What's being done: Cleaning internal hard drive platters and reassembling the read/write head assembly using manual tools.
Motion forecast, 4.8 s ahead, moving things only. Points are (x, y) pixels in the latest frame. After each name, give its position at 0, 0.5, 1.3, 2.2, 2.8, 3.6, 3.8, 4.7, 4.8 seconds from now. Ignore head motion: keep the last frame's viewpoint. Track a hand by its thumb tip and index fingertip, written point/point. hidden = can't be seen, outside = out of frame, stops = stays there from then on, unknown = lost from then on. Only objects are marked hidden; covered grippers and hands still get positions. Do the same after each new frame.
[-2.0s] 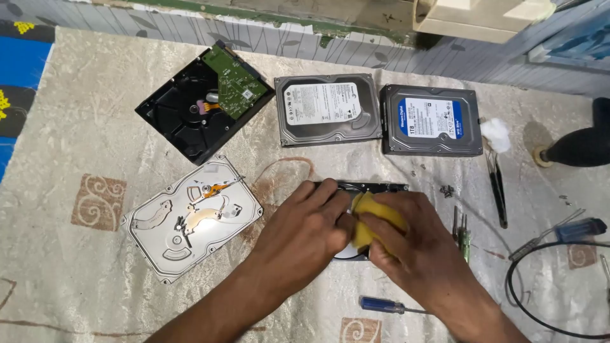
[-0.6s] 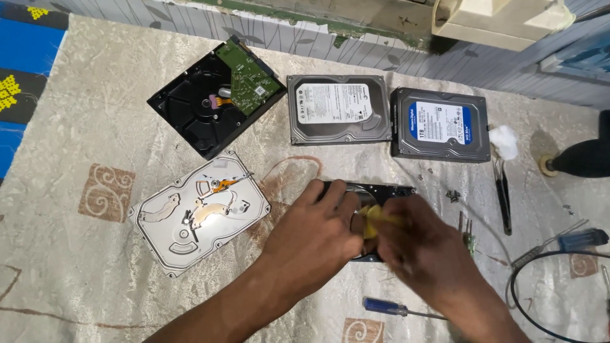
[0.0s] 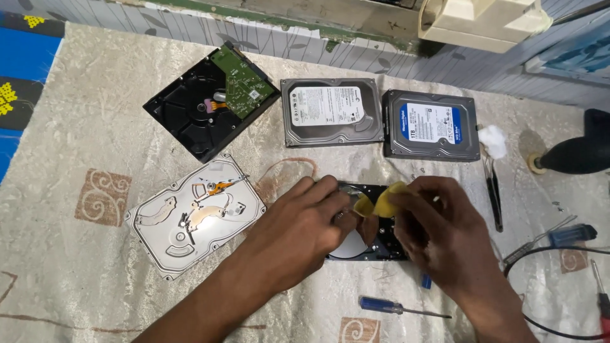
yellow cleaning cloth: (390, 201) (380, 207) (381, 214) (383, 213) (380, 213) (400, 206) (376, 221) (402, 202) (384, 214)
left hand: (338, 227)/(354, 211) (348, 230)/(360, 219) (349, 227)/(350, 227) (343, 247)/(337, 236) (338, 239)/(340, 241) (339, 235)/(358, 224) (343, 229)/(352, 219) (340, 232)/(331, 228) (342, 232)/(332, 229)
right hand: (396, 224)/(394, 197) (382, 222)/(379, 217) (382, 232)/(372, 217) (381, 233)/(372, 214) (382, 235)/(371, 218) (407, 227)/(401, 206) (382, 236)/(372, 224) (406, 219)/(402, 203) (386, 233)/(382, 218)

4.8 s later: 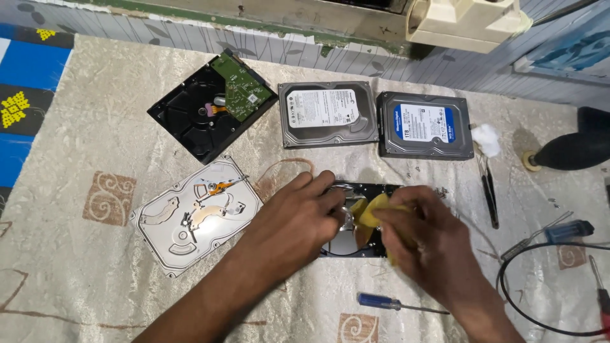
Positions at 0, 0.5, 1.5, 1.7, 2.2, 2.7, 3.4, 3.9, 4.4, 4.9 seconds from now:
yellow cleaning cloth: (378, 211) (372, 217) (374, 217) (373, 220) (388, 206) (381, 204) (361, 250) (387, 212) (393, 202) (398, 207)
left hand: (337, 228)/(328, 226) (348, 244)/(337, 238) (345, 243)/(340, 236) (340, 245)/(336, 237) (335, 237)/(353, 225) (342, 229)/(336, 226) (341, 226)/(337, 233) (352, 232)/(347, 235) (322, 233)/(329, 236) (335, 228)/(341, 220)
right hand: (381, 229)/(376, 215) (367, 243)/(355, 228) (366, 239)/(359, 230) (371, 241)/(356, 224) (387, 229)/(380, 212) (384, 233)/(375, 211) (347, 257)/(352, 256) (406, 239)/(377, 224) (395, 226)/(384, 207) (392, 230)/(385, 214)

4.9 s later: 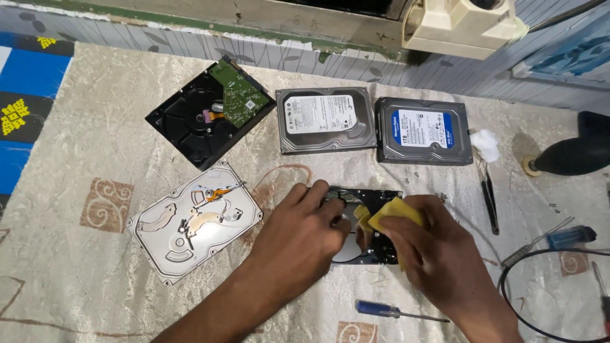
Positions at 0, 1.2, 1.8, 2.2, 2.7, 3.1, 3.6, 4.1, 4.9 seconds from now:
yellow cleaning cloth: (396, 215) (379, 227) (364, 183) (370, 188) (374, 199) (363, 222) (348, 196) (401, 235) (338, 188)
left hand: (332, 237)/(338, 228) (341, 233)/(334, 227) (332, 255)/(346, 242) (334, 238)/(335, 221) (332, 245)/(326, 237) (335, 239)/(340, 222) (338, 247)/(332, 239) (322, 254)/(354, 201) (333, 246)/(334, 237)
right hand: (390, 238)/(383, 222) (365, 249)/(360, 236) (366, 208)/(365, 204) (366, 211)/(359, 199) (371, 215)/(372, 175) (370, 228)/(357, 218) (358, 202)/(351, 211) (387, 242)/(385, 214) (342, 198)/(323, 177)

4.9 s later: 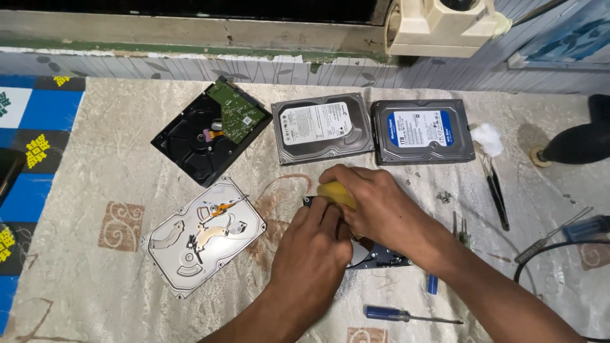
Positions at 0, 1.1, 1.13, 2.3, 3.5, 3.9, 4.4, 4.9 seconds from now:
yellow cleaning cloth: (337, 194) (356, 207) (348, 203) (380, 230) (365, 225) (346, 201) (388, 242) (381, 228)
left hand: (336, 252)/(336, 243) (325, 253)/(343, 223) (327, 251)/(344, 224) (357, 242)/(335, 219) (338, 243)/(337, 239) (326, 266)/(332, 260) (313, 250)/(354, 230) (323, 257)/(329, 247)
right hand: (343, 205)/(321, 185) (356, 216)/(345, 199) (351, 213)/(339, 197) (373, 238)/(368, 219) (367, 230)/(357, 226) (357, 210)/(354, 212) (379, 252)/(368, 239) (379, 235)/(374, 221)

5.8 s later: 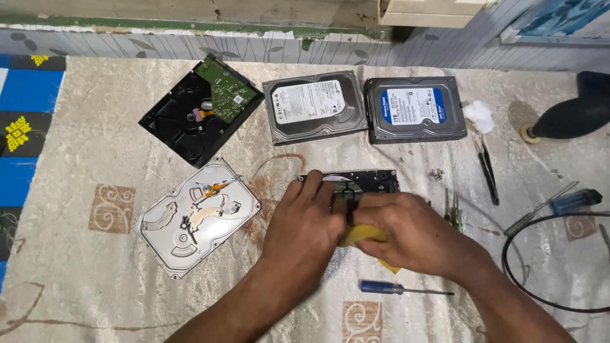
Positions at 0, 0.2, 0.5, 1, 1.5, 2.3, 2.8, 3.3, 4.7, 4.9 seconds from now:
yellow cleaning cloth: (365, 236) (417, 193) (428, 177) (433, 173) (385, 188) (360, 192) (356, 198) (378, 190) (393, 196) (373, 223)
left hand: (321, 231)/(333, 215) (325, 222)/(348, 168) (318, 209)/(341, 174) (319, 193)/(332, 164) (348, 212)/(342, 189) (339, 220)/(333, 215) (332, 217)/(329, 216) (328, 233)/(331, 224) (313, 239)/(333, 230) (318, 232)/(337, 221)
right hand: (363, 239)/(361, 237) (398, 203)/(408, 189) (410, 178)/(424, 166) (417, 175)/(433, 165) (376, 195)/(386, 172) (373, 204)/(347, 182) (364, 205)/(348, 195) (376, 195)/(367, 172) (385, 199)/(379, 185) (367, 229)/(367, 230)

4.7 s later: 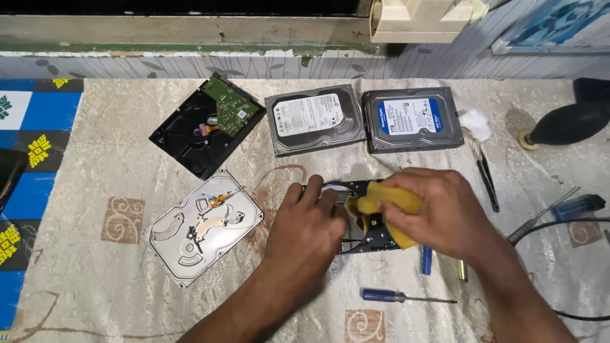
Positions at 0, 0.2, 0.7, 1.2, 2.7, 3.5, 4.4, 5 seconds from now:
yellow cleaning cloth: (391, 203) (373, 231) (371, 223) (379, 206) (370, 236) (372, 212) (371, 241) (368, 206)
left hand: (314, 247)/(333, 237) (318, 239)/(337, 229) (322, 236)/(336, 229) (319, 239)/(339, 220) (335, 222)/(331, 227) (327, 233)/(327, 225) (317, 236)/(348, 212) (332, 225)/(329, 222)
right hand: (383, 206)/(377, 193) (367, 236)/(367, 238) (382, 222)/(366, 220) (384, 212)/(374, 196) (370, 242)/(370, 241) (368, 217)/(371, 204) (367, 251)/(364, 246) (372, 213)/(369, 196)

